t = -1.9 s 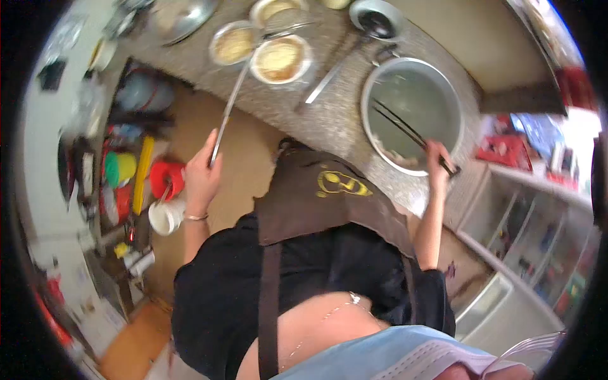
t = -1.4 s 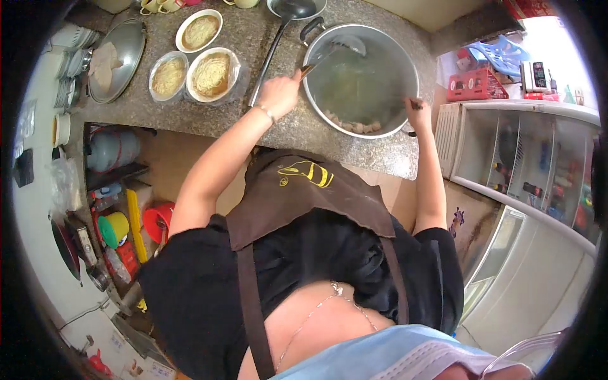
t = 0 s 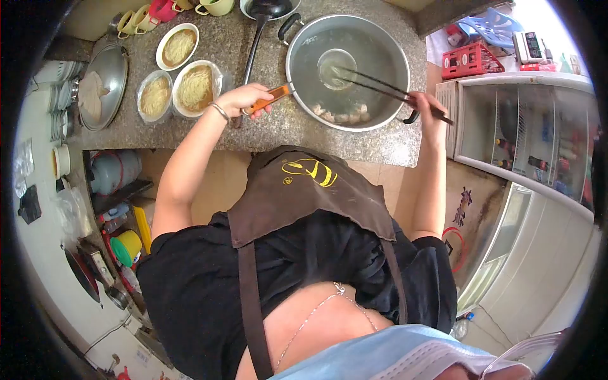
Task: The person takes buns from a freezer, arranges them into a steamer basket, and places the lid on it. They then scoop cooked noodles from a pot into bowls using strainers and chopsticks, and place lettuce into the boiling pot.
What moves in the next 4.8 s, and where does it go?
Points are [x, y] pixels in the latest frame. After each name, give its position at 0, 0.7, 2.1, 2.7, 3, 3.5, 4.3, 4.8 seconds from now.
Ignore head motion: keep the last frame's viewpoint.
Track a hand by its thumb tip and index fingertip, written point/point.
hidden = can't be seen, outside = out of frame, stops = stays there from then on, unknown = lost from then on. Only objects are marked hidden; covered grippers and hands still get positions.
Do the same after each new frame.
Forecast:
wire strainer with orange handle: [309, 81] [297, 76] [308, 81] [265, 94] [149, 82] [141, 82] [308, 60] [332, 87]
pair of long dark chopsticks: [391, 92] [373, 94] [427, 99] [415, 70] [398, 72] [405, 89] [392, 80] [413, 97]
portion of cooked noodles: [334, 71] [320, 71] [342, 57] [321, 45] [175, 31] [178, 46] stops
left hand: [271, 97]/[274, 100] [264, 97]/[261, 95] [256, 114]/[260, 117] [222, 160]/[231, 157] [160, 157]/[155, 143] [162, 146]/[149, 134] [276, 114]/[273, 95] [300, 107]/[302, 110]
right hand: [420, 95]/[412, 94] [391, 99]/[387, 97] [463, 126]/[456, 120] [465, 111]/[456, 101] [449, 106]/[439, 98] [446, 115]/[436, 107] [390, 77]/[390, 75] [443, 105]/[434, 103]

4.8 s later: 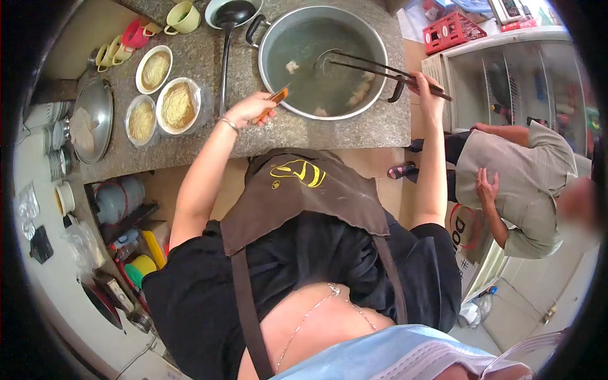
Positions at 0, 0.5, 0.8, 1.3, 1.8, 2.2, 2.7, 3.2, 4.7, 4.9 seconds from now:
wire strainer with orange handle: [304, 78] [285, 76] [290, 96] [253, 95] [128, 114] [129, 108] [221, 64] [260, 62] [276, 87] [277, 92]
pair of long dark chopsticks: [388, 72] [377, 83] [380, 87] [401, 54] [354, 44] [403, 60] [382, 94] [395, 95] [367, 94] [408, 80]
scoop of pale meat pieces: [359, 93] [359, 93] [359, 93] [359, 93] [359, 93] [359, 93] [359, 93] [359, 93] [290, 90] [306, 90]
left hand: [275, 104]/[278, 107] [256, 117]/[257, 114] [256, 129]/[259, 132] [215, 153]/[223, 149] [151, 169]/[140, 159] [155, 167]/[141, 158] [213, 140]/[207, 124] [236, 137]/[232, 118] [242, 114]/[239, 119] [235, 108]/[239, 112]
right hand: [420, 74]/[412, 74] [385, 80]/[385, 80] [415, 87]/[406, 87] [455, 87]/[447, 80] [420, 62]/[406, 57] [450, 90]/[440, 83] [393, 94]/[390, 94] [435, 102]/[425, 101] [393, 94]/[388, 94] [431, 86]/[425, 84]

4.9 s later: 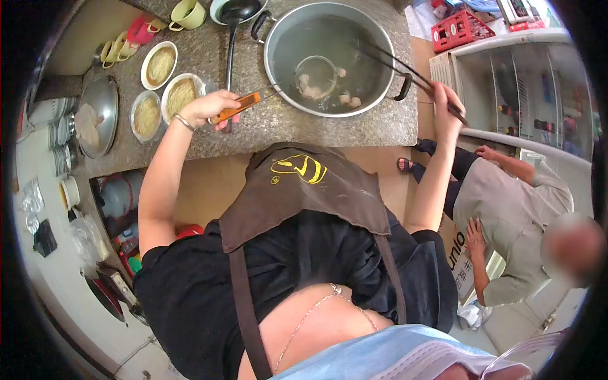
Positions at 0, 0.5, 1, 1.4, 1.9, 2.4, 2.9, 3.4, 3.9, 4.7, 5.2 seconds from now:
wire strainer with orange handle: [281, 89] [281, 80] [285, 79] [304, 90] [301, 95] [271, 98] [272, 99] [255, 118] [250, 128] [123, 108] [118, 110]
pair of long dark chopsticks: [415, 79] [374, 94] [391, 92] [409, 87] [440, 97] [418, 69] [405, 69] [380, 103] [369, 116] [314, 105] [311, 143]
scoop of pale meat pieces: [310, 87] [310, 67] [320, 65] [324, 72] [338, 75] [302, 61] [307, 63] [296, 82] [299, 85] [159, 61] [163, 59]
left hand: [238, 105]/[243, 109] [244, 112]/[244, 110] [250, 108]/[252, 111] [266, 114]/[270, 116] [253, 123]/[262, 124] [238, 152]/[245, 149] [230, 159]/[236, 158] [212, 177]/[218, 174] [206, 179]/[213, 177] [126, 169]/[120, 157] [132, 178]/[120, 167]
right hand: [438, 86]/[432, 84] [394, 90]/[389, 92] [407, 89]/[404, 89] [442, 95]/[432, 93] [482, 132]/[474, 122] [469, 100]/[459, 93] [449, 114]/[444, 103] [427, 172]/[419, 155] [409, 187]/[405, 166] [354, 175]/[347, 156] [343, 183]/[337, 175]

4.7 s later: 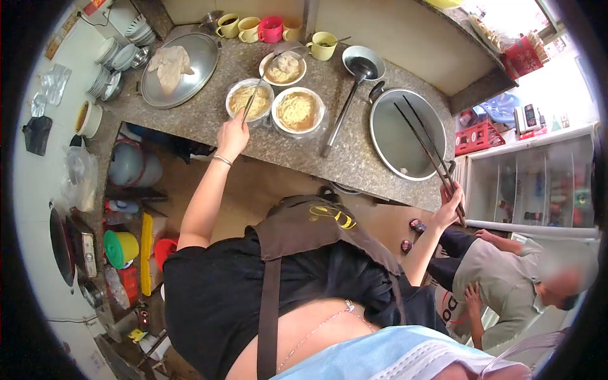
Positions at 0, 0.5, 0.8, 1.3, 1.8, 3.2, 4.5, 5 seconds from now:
wire strainer with orange handle: [265, 74] [264, 71] [335, 78] [354, 86] [364, 92] stops
pair of long dark chopsticks: [432, 154] [394, 187] [358, 143] [355, 131] stops
bunch of lettuce leaves: hidden hidden hidden hidden hidden hidden [305, 205] [408, 137]
left hand: [244, 123]/[243, 109] [245, 136]/[242, 116] [320, 134]/[316, 116] [350, 135]/[352, 117] [272, 225]/[272, 229] [280, 260]/[268, 264] [278, 253]/[274, 255] [424, 133]/[420, 120]
right hand: [461, 190]/[454, 182] [419, 216]/[413, 211] [381, 181]/[369, 174] [386, 215]/[378, 213] [318, 205]/[316, 205] [289, 133]/[294, 124] [299, 197]/[298, 196] [419, 133]/[420, 125]

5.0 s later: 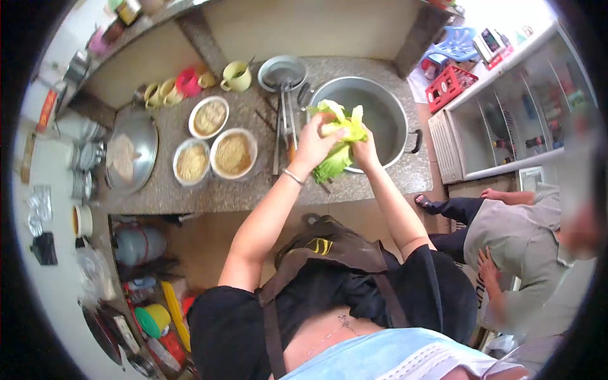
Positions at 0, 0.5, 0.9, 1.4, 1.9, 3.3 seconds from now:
bunch of lettuce leaves: [338, 139] [352, 110] [338, 137] [329, 132] [339, 125] [329, 143]
left hand: [342, 132]/[334, 119] [347, 110]/[344, 96] [335, 134]/[334, 128] [327, 123]/[332, 119] [340, 115]/[341, 110] [281, 282]/[278, 285]
right hand: [345, 131]/[345, 120] [384, 122]/[398, 104] [340, 140]/[343, 128] [356, 127]/[367, 113] [369, 121]/[367, 115] [269, 223]/[265, 212]

